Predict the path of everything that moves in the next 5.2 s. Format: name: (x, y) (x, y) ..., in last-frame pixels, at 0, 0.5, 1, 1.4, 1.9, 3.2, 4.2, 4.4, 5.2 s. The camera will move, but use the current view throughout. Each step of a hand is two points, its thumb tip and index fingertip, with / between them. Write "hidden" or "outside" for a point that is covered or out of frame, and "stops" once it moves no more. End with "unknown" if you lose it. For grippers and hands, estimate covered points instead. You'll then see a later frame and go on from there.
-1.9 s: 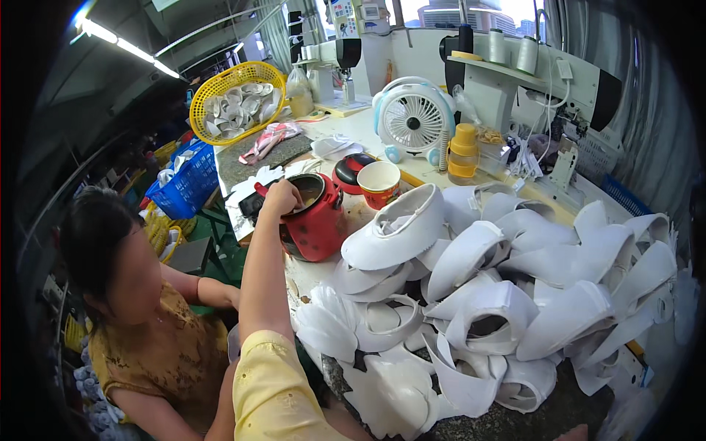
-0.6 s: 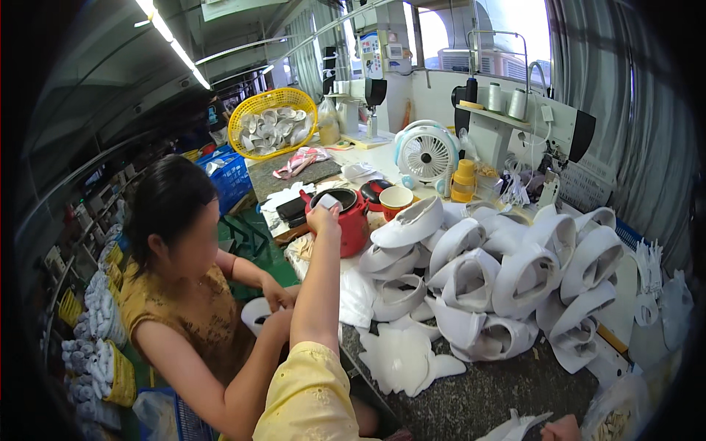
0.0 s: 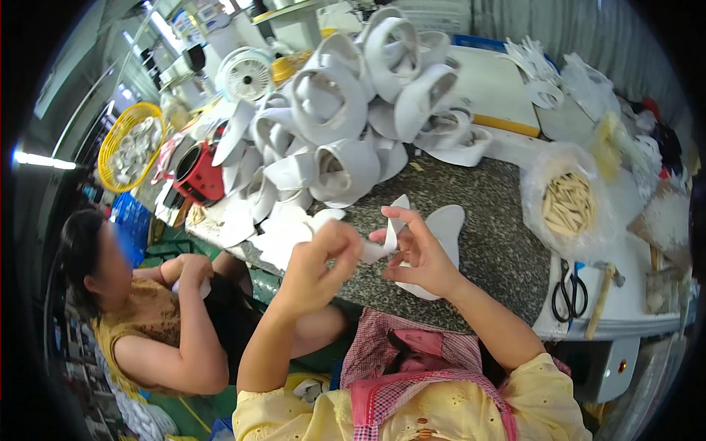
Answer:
white shoe upper with rhinestone bow: (440, 240) (440, 240) (440, 240) (437, 264) (396, 268) (401, 264) (426, 242) (427, 244) (422, 289)
flat white stiffener piece: (385, 239) (399, 243) (453, 252) (498, 256) (425, 304) hidden (438, 251) (435, 259) hidden
left hand: (351, 248)/(351, 242) (388, 221)/(387, 216) (427, 295)/(437, 267) (428, 293)/(424, 272) (384, 290)/(401, 275) (381, 289)/(395, 277) (401, 268)/(408, 260) (395, 267)/(410, 268) (382, 287)/(392, 279)
right hand: (385, 272)/(387, 204) (408, 284)/(395, 241) (437, 298)/(442, 279) (476, 285)/(483, 276) (434, 305)/(432, 293) (419, 292)/(418, 279) (443, 254)/(449, 238) (442, 263)/(448, 251) (443, 294)/(435, 278)

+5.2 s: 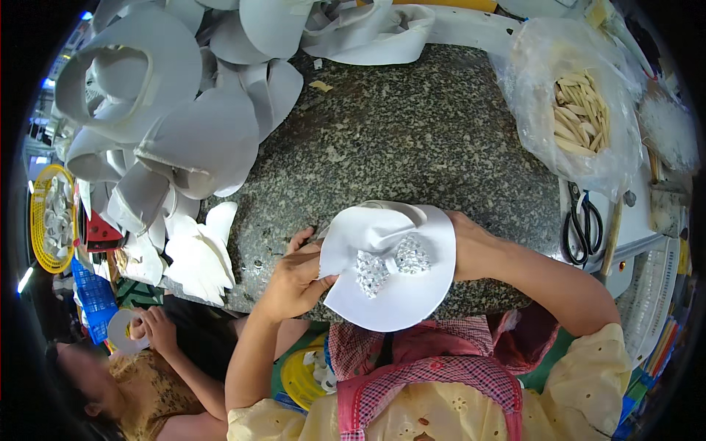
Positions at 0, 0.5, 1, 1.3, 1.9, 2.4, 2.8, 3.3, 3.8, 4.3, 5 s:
white shoe upper with rhinestone bow: (388, 265) (385, 277) (329, 264) (348, 260) (351, 263) (351, 259) (339, 252) (346, 220) (426, 180) (377, 234) (379, 232)
left hand: (332, 278)/(341, 264) (413, 391)/(413, 383) (354, 316)/(348, 303) (362, 316)/(355, 303) (359, 312)/(361, 280) (356, 314)/(355, 281) (353, 323)/(356, 305) (388, 291)/(358, 233) (417, 243)/(407, 216) (352, 257)/(356, 238) (356, 257)/(363, 237)
right hand: (420, 262)/(402, 244) (369, 284)/(334, 251) (377, 281)/(371, 270) (392, 290)/(379, 275) (413, 282)/(387, 274) (420, 285)/(385, 278) (390, 285)/(369, 274) (398, 274)/(387, 226) (449, 254)/(456, 223) (536, 109)/(528, 104) (429, 267)/(422, 253)

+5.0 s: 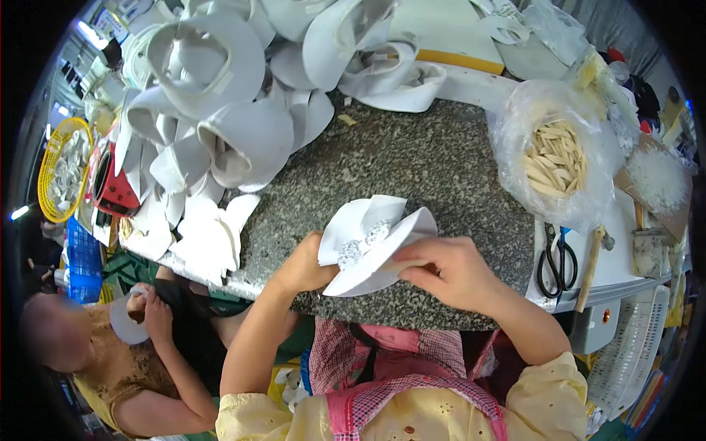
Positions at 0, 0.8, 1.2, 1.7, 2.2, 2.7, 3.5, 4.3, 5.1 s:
white shoe upper with rhinestone bow: (372, 244) (367, 256) (367, 249) (377, 249) (391, 212) (399, 220) (425, 212) (404, 149) (410, 154)
left hand: (348, 266)/(357, 251) (342, 279)/(362, 267) (346, 282)/(367, 260) (349, 284)/(377, 264) (360, 260)/(377, 240) (350, 259)/(374, 236) (374, 262)/(381, 253) (391, 201)/(384, 186) (394, 203)/(388, 186)
right hand: (410, 272)/(405, 260) (405, 250)/(397, 243) (404, 250)/(401, 242) (400, 246)/(401, 238) (408, 226)/(410, 224) (405, 228)/(408, 221) (415, 238)/(409, 213) (415, 178)/(411, 168) (410, 193)/(402, 179)

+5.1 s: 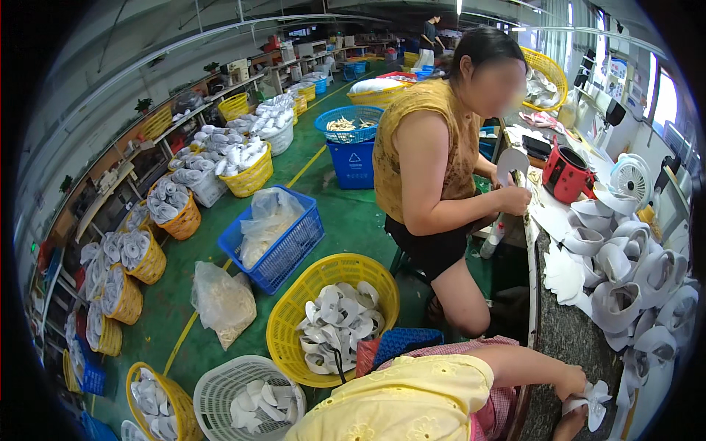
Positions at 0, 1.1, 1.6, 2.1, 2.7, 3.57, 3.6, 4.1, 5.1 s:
white shoe upper with rhinestone bow: (591, 402) (599, 399) (583, 409) (591, 406) (582, 419) (596, 374) (597, 372) (604, 365) (583, 411)
left hand: (559, 402)/(568, 396) (599, 396)/(596, 394) (605, 384)/(615, 364) (574, 403)/(585, 393) (567, 413)/(576, 406) (562, 391)/(568, 380) (562, 389)/(567, 377) (567, 364)/(571, 352) (565, 392)/(567, 391)
right hand: (573, 408)/(575, 403) (579, 419)/(590, 406) (589, 425)/(589, 408) (586, 414)/(592, 407) (569, 437)/(574, 429) (606, 409)/(606, 387) (607, 407)/(606, 387) (610, 390)/(618, 378) (570, 405)/(587, 404)

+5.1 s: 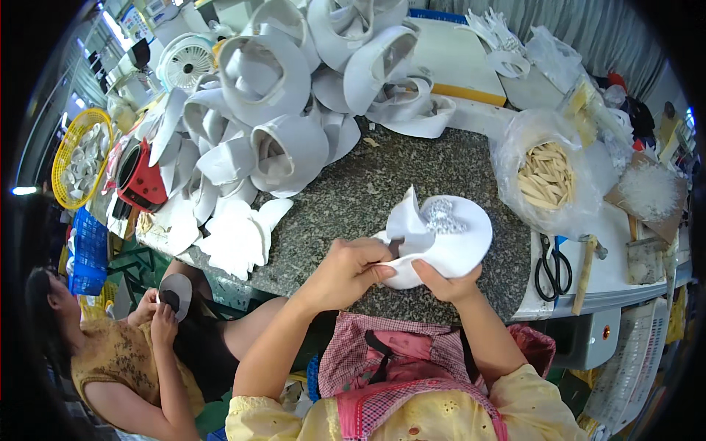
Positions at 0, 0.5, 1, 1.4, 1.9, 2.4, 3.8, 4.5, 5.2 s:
white shoe upper with rhinestone bow: (435, 237) (416, 236) (412, 238) (419, 239) (416, 247) (418, 250) (417, 242) (416, 253) (402, 247)
left hand: (392, 275)/(392, 269) (395, 271)/(395, 261) (397, 273)/(395, 266) (403, 279)/(406, 261) (412, 290)/(412, 275) (397, 280)/(395, 260) (403, 291)/(406, 267) (411, 292)/(409, 279) (396, 253)/(401, 239)
right hand: (416, 263)/(425, 235) (427, 253)/(425, 230) (427, 261)/(424, 241) (423, 281)/(433, 251) (440, 270)/(440, 243) (441, 261)/(435, 241) (435, 265)/(427, 239) (425, 250)/(427, 229) (427, 258)/(421, 240)

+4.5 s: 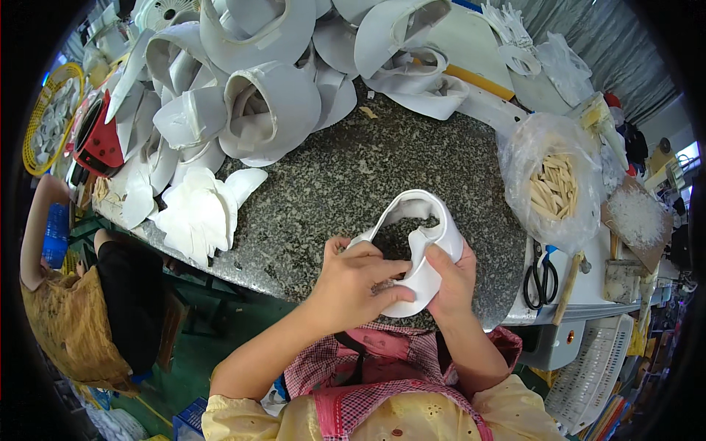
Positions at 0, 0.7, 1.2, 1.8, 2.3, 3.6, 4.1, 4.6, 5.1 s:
white shoe upper with rhinestone bow: (414, 251) (401, 245) (403, 259) (405, 261) (411, 246) (380, 228) (385, 225) (406, 222) (401, 237)
left hand: (404, 295)/(404, 280) (396, 253)/(401, 235) (421, 239)/(418, 237) (422, 243)/(422, 231) (411, 281)/(406, 261) (376, 285)/(392, 257) (373, 281)/(384, 257) (383, 279)/(388, 264) (373, 287)/(384, 262)
right hand: (426, 250)/(428, 225) (430, 260)/(422, 238) (438, 266)/(421, 245) (433, 275)/(420, 254) (439, 279)/(436, 252) (410, 290)/(402, 265) (413, 285)/(402, 255) (435, 281)/(426, 262) (429, 280)/(425, 248)

